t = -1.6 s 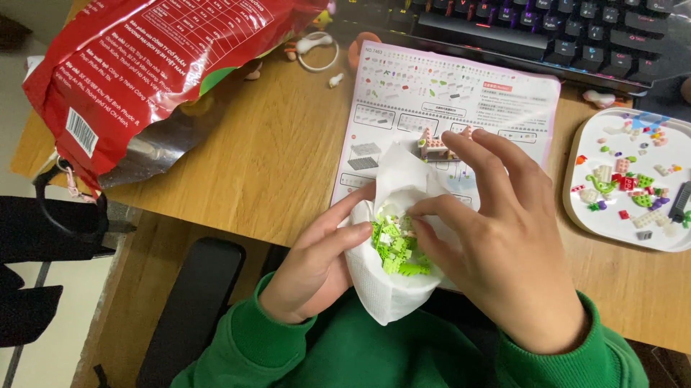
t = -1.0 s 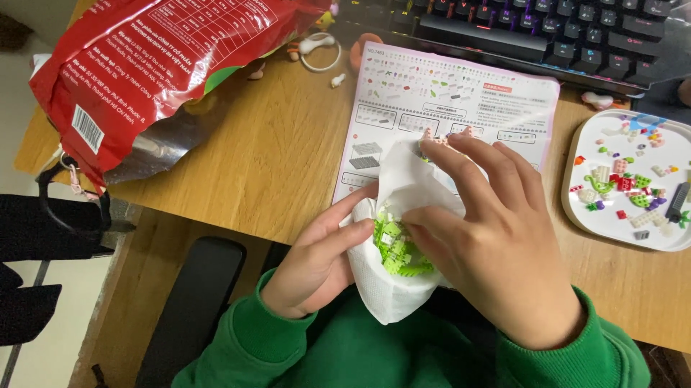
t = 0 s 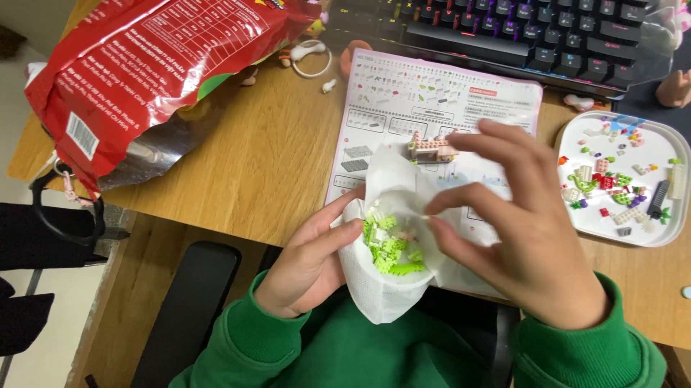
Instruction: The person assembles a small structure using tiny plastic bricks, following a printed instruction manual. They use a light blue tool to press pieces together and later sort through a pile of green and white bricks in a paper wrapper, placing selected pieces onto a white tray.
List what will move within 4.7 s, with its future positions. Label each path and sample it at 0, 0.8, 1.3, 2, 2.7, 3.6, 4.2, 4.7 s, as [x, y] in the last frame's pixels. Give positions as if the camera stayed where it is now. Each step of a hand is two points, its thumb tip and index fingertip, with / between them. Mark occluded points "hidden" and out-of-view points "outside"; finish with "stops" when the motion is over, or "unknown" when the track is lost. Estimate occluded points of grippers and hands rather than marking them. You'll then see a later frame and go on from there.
right hand: [422, 225]/[437, 207] [563, 205]/[548, 224] [483, 199]/[495, 197] [404, 275]/[374, 254] [392, 223]/[409, 229] [491, 207]/[484, 207] [535, 203]/[527, 210] [493, 203]/[487, 196]

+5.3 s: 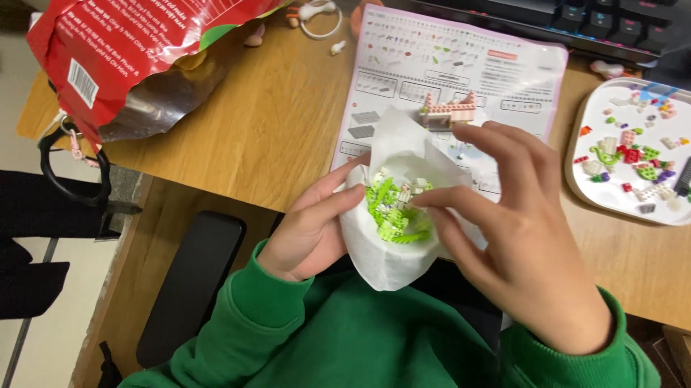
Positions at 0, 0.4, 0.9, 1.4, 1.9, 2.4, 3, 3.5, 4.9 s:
white paper wrapper holding green and white bricks: [397, 205] [396, 205] [387, 200] [384, 199] [397, 198] [402, 197] [399, 191] stops
left hand: [365, 188]/[389, 152] [361, 189]/[383, 151] [360, 185]/[384, 148] [361, 180]/[383, 146] [359, 181]/[380, 150] [362, 180]/[382, 148] [360, 163]/[384, 135] [361, 172]/[384, 138] [357, 175]/[376, 146]
right hand: [434, 211]/[425, 201] [413, 200]/[408, 189] [391, 192]/[407, 193] [388, 179]/[409, 184] [503, 169]/[510, 169] [516, 166]/[525, 168] [491, 151]/[496, 143] [528, 172]/[526, 164] [498, 193]/[491, 179]

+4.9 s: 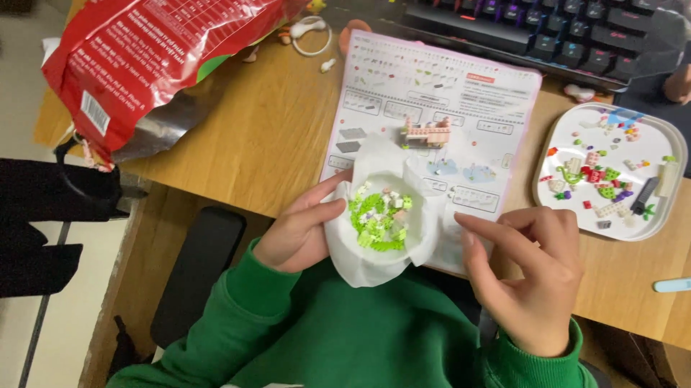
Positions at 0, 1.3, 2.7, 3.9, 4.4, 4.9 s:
white paper wrapper holding green and white bricks: [381, 213] [381, 217] [366, 212] [378, 205] [382, 206] [370, 207]
right hand: [470, 229]/[464, 217] [393, 236]/[370, 215] [375, 207]/[381, 209] [459, 169]/[470, 165] [452, 171]/[451, 167] [376, 188]/[382, 188]

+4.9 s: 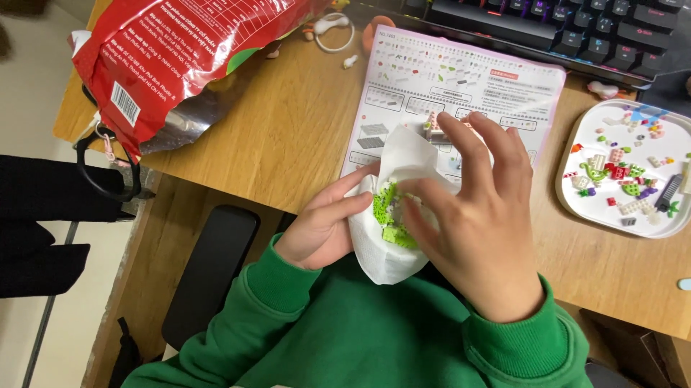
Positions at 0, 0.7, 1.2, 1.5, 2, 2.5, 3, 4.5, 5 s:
left hand: [370, 195]/[391, 160] [373, 194]/[391, 160] [368, 196]/[384, 164] [368, 196]/[386, 165] [371, 196]/[392, 163] [370, 196]/[391, 161] [370, 196]/[391, 161] [368, 182]/[389, 161] [363, 180]/[388, 161]
right hand: [404, 190]/[411, 190] [407, 179]/[426, 191] [513, 198]/[529, 199] [499, 203]/[511, 205] [439, 222]/[417, 202] [427, 240]/[398, 235] [439, 237]/[406, 229] outside outside

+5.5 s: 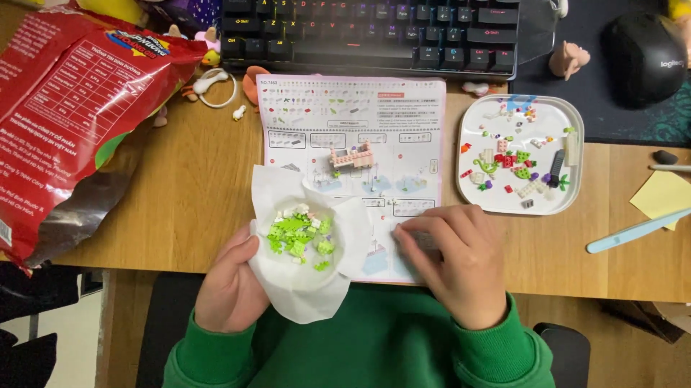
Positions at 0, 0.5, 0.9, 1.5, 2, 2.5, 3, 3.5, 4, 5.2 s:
white paper wrapper holding green and white bricks: [304, 241] [304, 240] [306, 239] [305, 242] [294, 234] [293, 231] [294, 224] [296, 224] [316, 230] [311, 251]
left hand: [258, 236]/[286, 207] [259, 237]/[284, 204] [262, 237]/[286, 206] [260, 238]/[283, 205] [250, 233]/[274, 198] [250, 227]/[273, 194] [253, 221]/[276, 187] [253, 222]/[275, 187] [269, 233]/[293, 197] [272, 251]/[294, 208]
right hand: [398, 231]/[410, 228] [392, 223]/[403, 217] [383, 218]/[389, 209] [486, 212]/[486, 200] [563, 172]/[565, 164] [605, 163]/[592, 163] [666, 172]/[601, 163] [678, 183]/[614, 171] [489, 232]/[455, 219] [320, 293]/[298, 270]

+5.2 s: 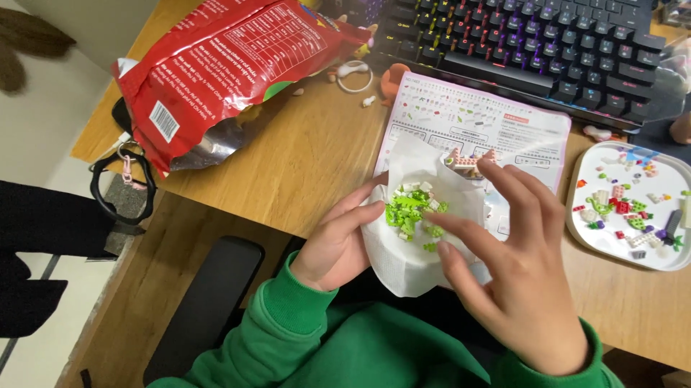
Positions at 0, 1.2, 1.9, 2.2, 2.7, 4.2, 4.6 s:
white paper wrapper holding green and white bricks: [417, 216] [413, 214] [401, 212] [390, 202] stops
left hand: [384, 202]/[406, 174] [382, 204]/[400, 171] [380, 198]/[397, 167] [375, 193]/[393, 170] [373, 193]/[390, 170] [358, 193]/[372, 163] [353, 190]/[366, 161]
right hand: [444, 242]/[428, 213] [429, 225]/[419, 215] [394, 196]/[411, 200] [403, 183]/[420, 193] [404, 181]/[426, 197] [524, 214]/[530, 217] [517, 216]/[519, 213]

